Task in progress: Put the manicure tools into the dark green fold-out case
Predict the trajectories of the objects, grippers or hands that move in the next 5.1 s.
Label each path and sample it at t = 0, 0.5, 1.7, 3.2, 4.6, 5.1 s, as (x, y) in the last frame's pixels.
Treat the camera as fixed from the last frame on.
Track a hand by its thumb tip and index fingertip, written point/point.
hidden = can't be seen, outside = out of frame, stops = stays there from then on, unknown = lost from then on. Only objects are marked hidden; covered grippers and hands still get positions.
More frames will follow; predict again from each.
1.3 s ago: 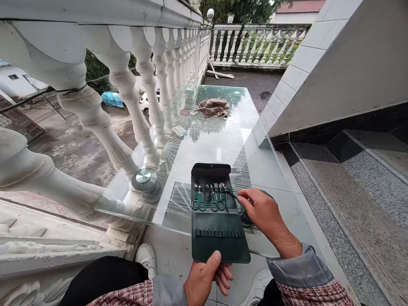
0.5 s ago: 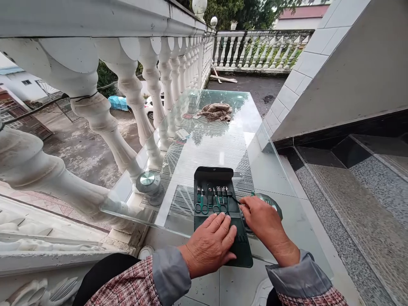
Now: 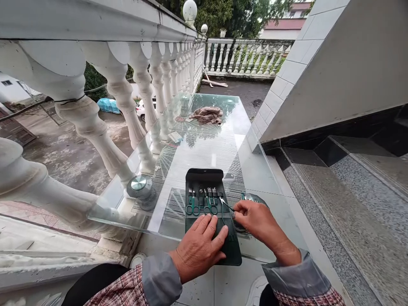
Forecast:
green cuticle nipper: (225, 207) (249, 177) (242, 172) stops
pair of green nail clippers: (212, 195) (212, 195) hidden (229, 175) (233, 174) (233, 174)
left hand: (225, 257)/(227, 228) (221, 238)/(220, 221) (226, 240)/(221, 227) (225, 231)/(219, 229) (223, 237)/(218, 239) (222, 245)/(217, 248)
right hand: (240, 214)/(236, 216) (260, 185)/(256, 185) (209, 188)/(210, 190) (235, 174)/(232, 173) (214, 208)/(217, 214) (216, 212)/(218, 217)

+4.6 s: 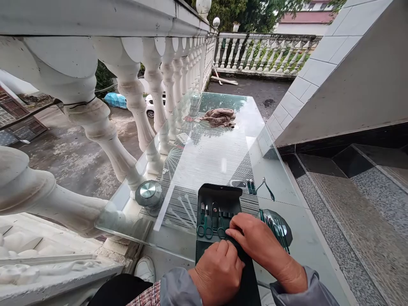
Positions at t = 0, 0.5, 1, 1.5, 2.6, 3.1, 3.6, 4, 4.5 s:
dark green fold-out case: (222, 240) (222, 240) (222, 240) (222, 240) (216, 243) (214, 243) (212, 240) (223, 236) (217, 234)
small green-handled scissors: (221, 227) (226, 229) (235, 236) (256, 201) (247, 195) stops
large green nail clipper: (215, 217) (215, 217) (215, 217) (215, 217) (215, 217) (209, 225) (208, 207) (226, 204) (246, 189)
left hand: (243, 264)/(236, 264) (243, 274)/(236, 275) (244, 274)/(238, 264) (247, 273)/(241, 261) (244, 277)/(238, 274) (242, 277)/(239, 275) (237, 273)/(236, 272) (244, 274)/(239, 259) (234, 257)/(232, 247)
right hand: (231, 227)/(235, 234) (233, 230)/(235, 237) (250, 243)/(251, 254) (260, 205)/(261, 214) (218, 216)/(213, 203) (206, 213)/(203, 211) (208, 203)/(202, 199) (227, 201)/(224, 202) (249, 185)/(248, 183)

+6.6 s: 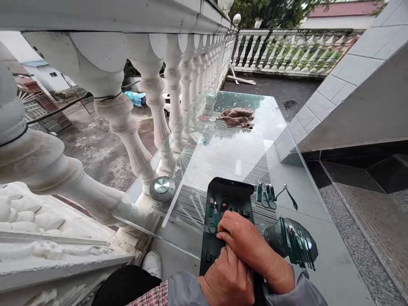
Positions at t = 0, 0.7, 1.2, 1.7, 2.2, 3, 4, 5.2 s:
small green-handled scissors: (215, 223) (219, 225) (219, 227) (223, 226) (224, 237) (266, 212) (264, 195) (251, 193)
left hand: (248, 272)/(249, 256) (250, 273)/(249, 258) (251, 276)/(250, 258) (254, 279)/(254, 262) (252, 279)/(253, 265) (253, 274)/(253, 257) (251, 268)/(248, 255) (251, 276)/(247, 259)
right hand: (220, 233)/(223, 238) (227, 236)/(226, 240) (228, 236)/(227, 242) (232, 234)/(233, 240) (233, 240)/(237, 252) (277, 210)/(273, 215) (275, 201)/(267, 198) (227, 220)/(218, 220)

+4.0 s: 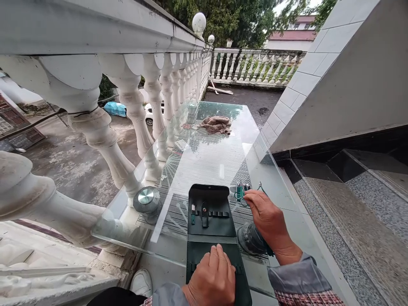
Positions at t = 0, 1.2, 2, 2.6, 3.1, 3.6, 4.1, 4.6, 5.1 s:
small slanted green nail clipper: (193, 215) (193, 215) (193, 215) (192, 213) (192, 212) (192, 210) (194, 201) (231, 191) (234, 192)
left hand: (233, 267)/(229, 256) (233, 276)/(229, 260) (234, 278)/(229, 272) unknown
right hand: (249, 200)/(243, 198) (208, 224)/(201, 225) (194, 218)/(196, 223) (189, 206)/(198, 211) (189, 203)/(193, 208) (190, 204)/(192, 204) (190, 191)/(194, 191) (232, 179)/(236, 180) (249, 186)/(248, 184)

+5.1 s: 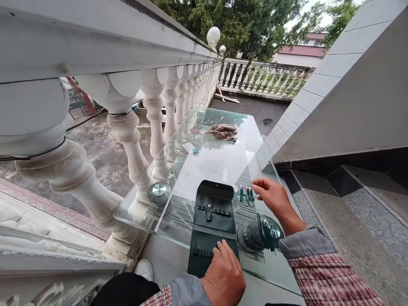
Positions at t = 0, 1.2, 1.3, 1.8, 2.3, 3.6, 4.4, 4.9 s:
dark green fold-out case: (214, 230) (217, 221) stops
slim dark green tweezers: hidden hidden hidden (260, 230) (221, 224) (201, 235) (202, 237) (201, 238)
left hand: (236, 265)/(233, 250) (244, 279)/(247, 258) (248, 286)/(252, 265) (247, 288)/(253, 271) (250, 293)/(254, 277) (240, 285)/(237, 284) stops
right hand: (253, 186)/(252, 185) (255, 215)/(262, 223) (255, 215)/(262, 225) (257, 211)/(262, 222) (224, 211)/(226, 215) (203, 221)/(199, 220) (202, 222)/(202, 224) (203, 221)/(202, 220)

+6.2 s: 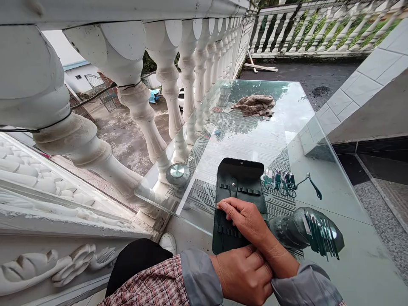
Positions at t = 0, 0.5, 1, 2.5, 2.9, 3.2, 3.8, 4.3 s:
green-handled metal nail file: hidden hidden hidden (306, 213) (309, 214) (315, 219) (314, 225) (316, 224)
left hand: (270, 283)/(266, 280) (270, 283)/(266, 280) (270, 284)/(267, 281) (278, 277)/(288, 265) (276, 276)/(287, 265) (277, 277)/(287, 265) (277, 280)/(284, 265) (279, 279)/(288, 266)
right hand: (222, 203)/(218, 210) (224, 201)/(221, 209) (223, 203)/(220, 211) (308, 218)/(315, 230) (312, 219)/(317, 231) (317, 218)/(322, 231) (318, 224)/(308, 216) (319, 221)/(307, 208)

